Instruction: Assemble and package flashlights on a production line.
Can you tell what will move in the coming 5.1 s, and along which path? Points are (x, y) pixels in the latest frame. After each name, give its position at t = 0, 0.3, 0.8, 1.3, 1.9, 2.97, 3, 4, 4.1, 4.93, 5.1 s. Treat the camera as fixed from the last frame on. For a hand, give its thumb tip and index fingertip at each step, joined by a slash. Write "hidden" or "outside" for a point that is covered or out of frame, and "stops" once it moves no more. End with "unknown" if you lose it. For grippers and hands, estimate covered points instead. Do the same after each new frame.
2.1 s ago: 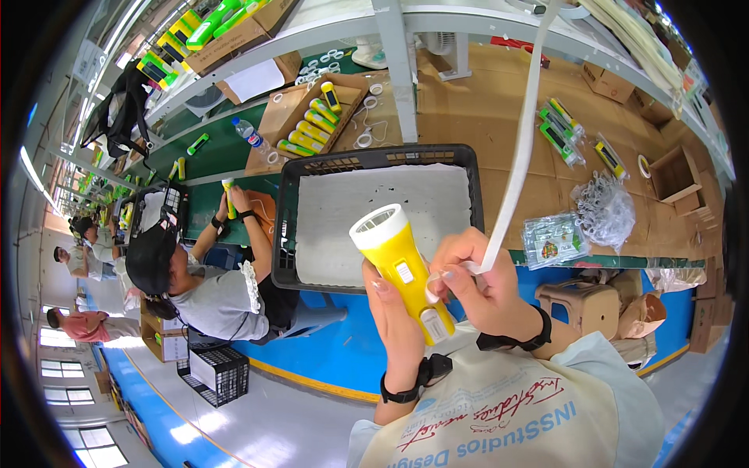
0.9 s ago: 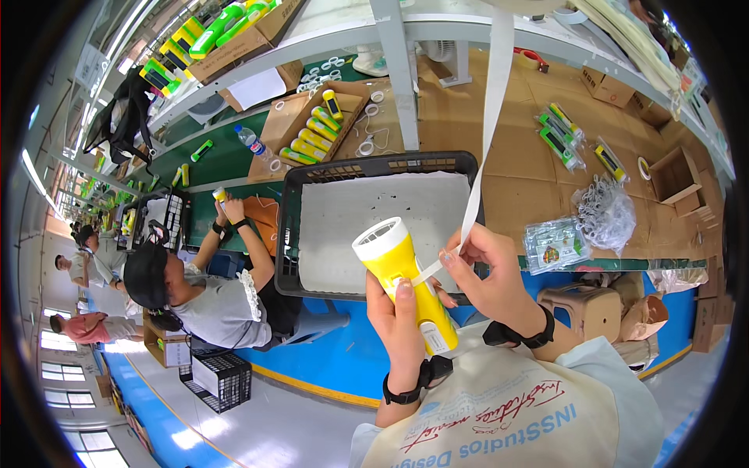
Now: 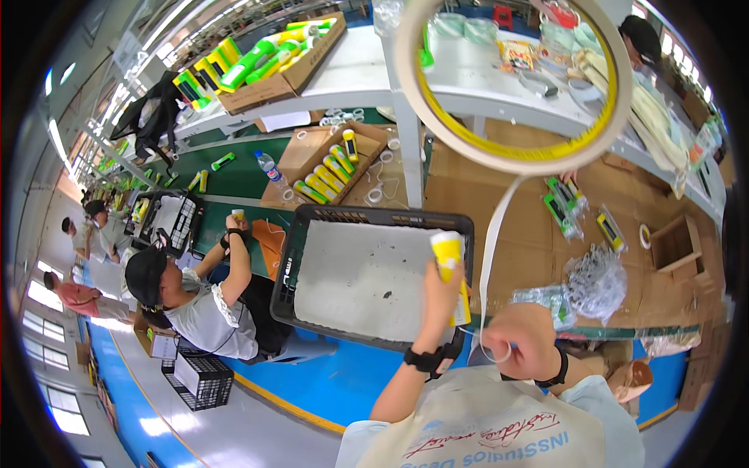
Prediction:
yellow and green flashlight: (452, 278) (498, 282) (483, 288) (483, 275) (484, 273) (484, 273) (484, 273) (484, 273) (484, 273) (555, 252) (553, 287)
masking tape roll with loose strip: (513, 76) (571, 90) (512, 73) stops
clear plastic packaging bag: hidden hidden hidden hidden (528, 307) (557, 294) (556, 293) (520, 336) (504, 342) (532, 309) (547, 310)
left hand: (462, 265)/(454, 267) (499, 262)/(501, 263) (487, 274)/(476, 287) (486, 270)/(470, 264) (522, 341)/(525, 330) (532, 311)/(534, 297) (536, 310)/(538, 295) (524, 342)/(519, 341) (509, 348)/(504, 347) (533, 328)/(530, 324) (543, 320)/(542, 315)
right hand: (481, 337)/(484, 339) (507, 278)/(499, 275) (546, 299)/(547, 287) (545, 334)/(540, 319) (549, 333)/(538, 316) (586, 288)/(584, 288) (587, 289)/(585, 289) (535, 353)/(512, 337) (520, 325)/(497, 322) (559, 255)/(540, 246) (555, 299)/(541, 281)

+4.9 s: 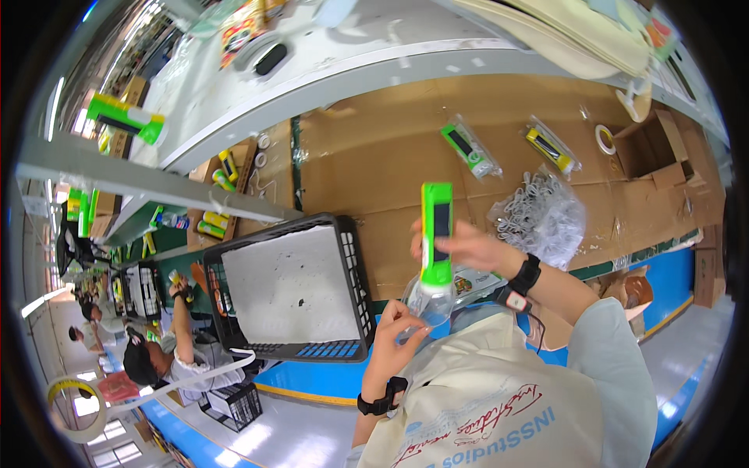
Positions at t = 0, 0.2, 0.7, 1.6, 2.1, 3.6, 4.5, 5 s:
yellow and green flashlight: (437, 238) (444, 282) (473, 260) (457, 262) (456, 258) hidden hidden (468, 57)
clear plastic packaging bag: (429, 304) (452, 303) (473, 267) (460, 272) (461, 268) hidden hidden (472, 60)
left hand: (428, 332)/(422, 328) (441, 320)/(436, 316) (451, 277)/(454, 254) (433, 267)/(430, 268) (441, 252)/(443, 249) (375, 273)/(364, 262) (365, 300)/(363, 293) (280, 339)/(256, 349)
right hand: (437, 245)/(415, 233) (448, 297)/(427, 276) (483, 246)/(470, 233) (462, 252)/(443, 237) (449, 253)/(446, 242) (486, 166)/(481, 166) outside (390, 265)/(398, 247)

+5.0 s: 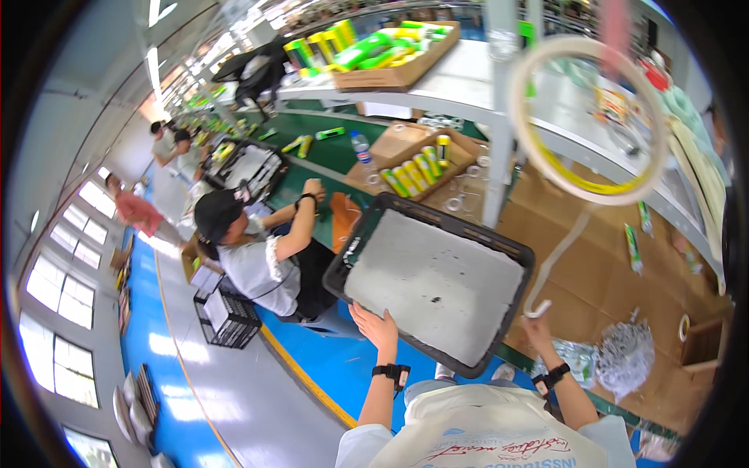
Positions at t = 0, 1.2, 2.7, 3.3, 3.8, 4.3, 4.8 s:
left hand: (388, 311)/(360, 302) (376, 310)/(348, 302) stops
right hand: (521, 319)/(531, 311) (528, 312)/(543, 301) (525, 316)/(539, 308) (524, 317)/(539, 307) (525, 316)/(539, 308) (525, 316)/(540, 307) (525, 310)/(544, 295)

